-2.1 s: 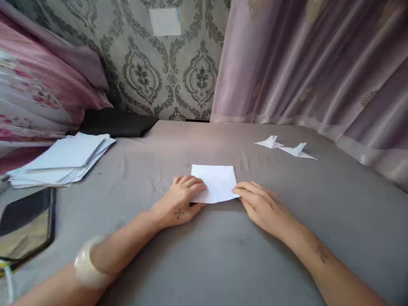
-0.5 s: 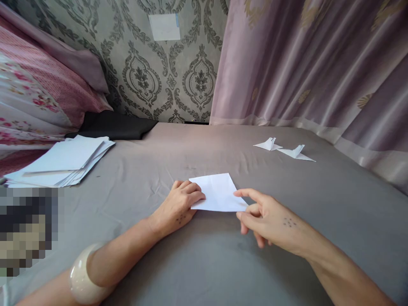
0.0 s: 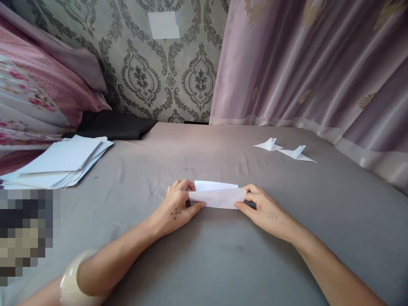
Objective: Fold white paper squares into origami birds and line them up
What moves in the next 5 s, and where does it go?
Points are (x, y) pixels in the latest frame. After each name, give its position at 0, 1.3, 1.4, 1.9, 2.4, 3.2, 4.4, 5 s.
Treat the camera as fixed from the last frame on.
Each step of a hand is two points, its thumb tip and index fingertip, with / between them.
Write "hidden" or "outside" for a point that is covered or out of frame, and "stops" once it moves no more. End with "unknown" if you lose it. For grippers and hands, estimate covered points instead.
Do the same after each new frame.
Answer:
left hand: (203, 201)/(200, 205) (199, 192)/(190, 204) (198, 192)/(191, 201) (208, 203)/(201, 195) (191, 201)/(200, 192) (191, 194)/(195, 188) (181, 196)/(203, 186) (201, 188)/(197, 198)
right hand: (237, 202)/(234, 209) (238, 198)/(245, 208) (237, 198)/(243, 203) (219, 203)/(229, 203) (232, 206)/(235, 205) (238, 204)/(237, 197) (249, 204)/(232, 195) (238, 191)/(236, 200)

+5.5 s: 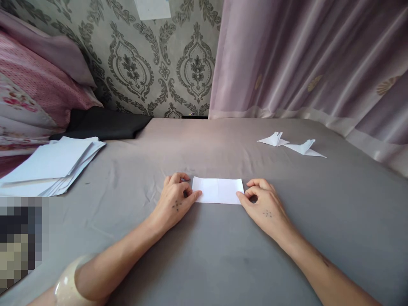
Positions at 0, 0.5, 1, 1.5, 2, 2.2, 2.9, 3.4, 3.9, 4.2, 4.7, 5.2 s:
white paper square: (218, 190) (219, 190) (217, 190) (218, 192) (218, 191) (216, 191) (205, 184) (204, 183) (204, 185) (204, 182) (202, 182) (202, 185)
left hand: (199, 191)/(191, 202) (196, 191)/(199, 188) (198, 200)/(205, 197) (181, 195)/(193, 190) (198, 199)/(201, 195) (196, 207)/(206, 209) (206, 210)/(214, 204) (216, 204)/(220, 204) (214, 210)/(215, 213) (219, 208)/(221, 204) (219, 202)/(222, 203) (220, 207)/(221, 206)
right hand: (240, 194)/(246, 205) (241, 195)/(235, 194) (241, 211)/(217, 205) (262, 208)/(252, 215) (245, 200)/(249, 195) (246, 199)/(243, 180) (231, 209)/(222, 192) (250, 200)/(235, 191) (244, 213)/(226, 203) (240, 209)/(226, 201) (237, 208)/(224, 196) (237, 207)/(224, 195)

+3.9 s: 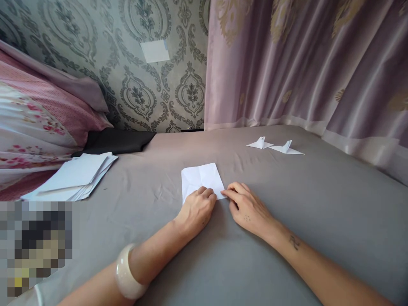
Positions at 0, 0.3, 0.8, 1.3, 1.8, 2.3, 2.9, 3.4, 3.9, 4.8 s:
left hand: (211, 201)/(213, 204) (215, 198)/(217, 196) (215, 194)/(218, 195) (216, 197)/(217, 198) (214, 199)/(218, 197) (206, 206)/(216, 200) (209, 202)/(214, 202) (209, 194)/(212, 200) (214, 190)/(217, 197) (214, 194)/(215, 201)
right hand: (236, 201)/(221, 195) (232, 198)/(221, 193) (230, 198)/(219, 189) (231, 198)/(219, 189) (232, 197)/(220, 189) (233, 198)/(220, 190) (230, 195)/(220, 188) (235, 200)/(223, 197) (236, 199)/(225, 196) (227, 197)/(225, 200)

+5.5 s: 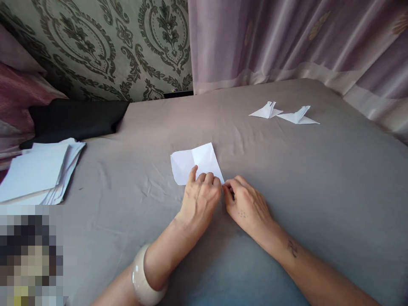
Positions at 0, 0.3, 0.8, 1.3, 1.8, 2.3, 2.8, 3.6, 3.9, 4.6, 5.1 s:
left hand: (211, 184)/(213, 190) (209, 184)/(214, 190) (208, 185)/(213, 192) (211, 184)/(214, 191) (209, 184)/(213, 192) (207, 187)/(213, 192) (211, 186)/(216, 190) (213, 183)/(215, 190) (212, 183)/(215, 190) (214, 183)/(216, 187) (200, 183)/(202, 190)
right hand: (226, 187)/(225, 192) (225, 186)/(225, 191) (236, 190)/(232, 192) (233, 198)/(220, 189) (237, 196)/(227, 197) (236, 196)/(224, 190) (240, 198)/(229, 199) (239, 199)/(226, 195) (238, 199)/(225, 195) (234, 192)/(223, 185) (227, 203)/(216, 198)

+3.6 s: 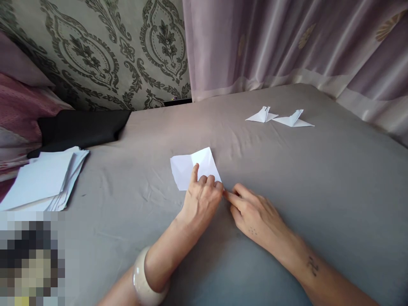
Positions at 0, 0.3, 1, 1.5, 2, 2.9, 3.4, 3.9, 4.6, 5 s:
white paper square: (196, 170) (196, 170) (195, 170) (196, 171) (199, 169) (197, 170) (195, 170) (190, 171) (183, 176) (181, 174)
left hand: (211, 187)/(214, 193) (211, 187)/(213, 193) (212, 186)/(215, 191) (198, 187)/(200, 194) (194, 178)/(189, 179) (194, 170)/(182, 181) (190, 166)/(180, 181) (180, 186)/(184, 185) (160, 205)/(168, 200) (164, 203)/(167, 202)
right hand: (237, 201)/(224, 198) (236, 202)/(224, 198) (231, 195)/(221, 188) (225, 206)/(214, 201) (214, 205)/(212, 190) (204, 205)/(206, 186) (196, 205)/(202, 184) (204, 190)/(197, 179) (179, 200)/(186, 201) (176, 192)/(180, 197)

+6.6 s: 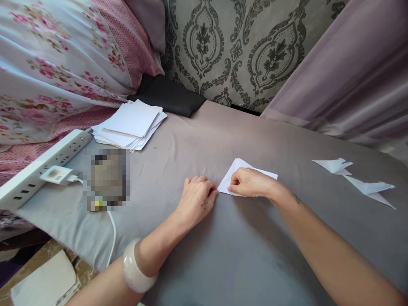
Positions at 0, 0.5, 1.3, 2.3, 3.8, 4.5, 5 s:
left hand: (215, 191)/(215, 195) (215, 190)/(214, 195) (222, 204)/(222, 206) (229, 207)/(233, 197) (231, 210)/(234, 198) (221, 189)/(220, 190) (218, 190)/(221, 189)
right hand: (234, 190)/(242, 192) (234, 190)/(241, 192) (235, 193)/(235, 192) (254, 195)/(250, 191) (250, 210)/(239, 194) (251, 211)/(241, 194) (246, 216)/(238, 194)

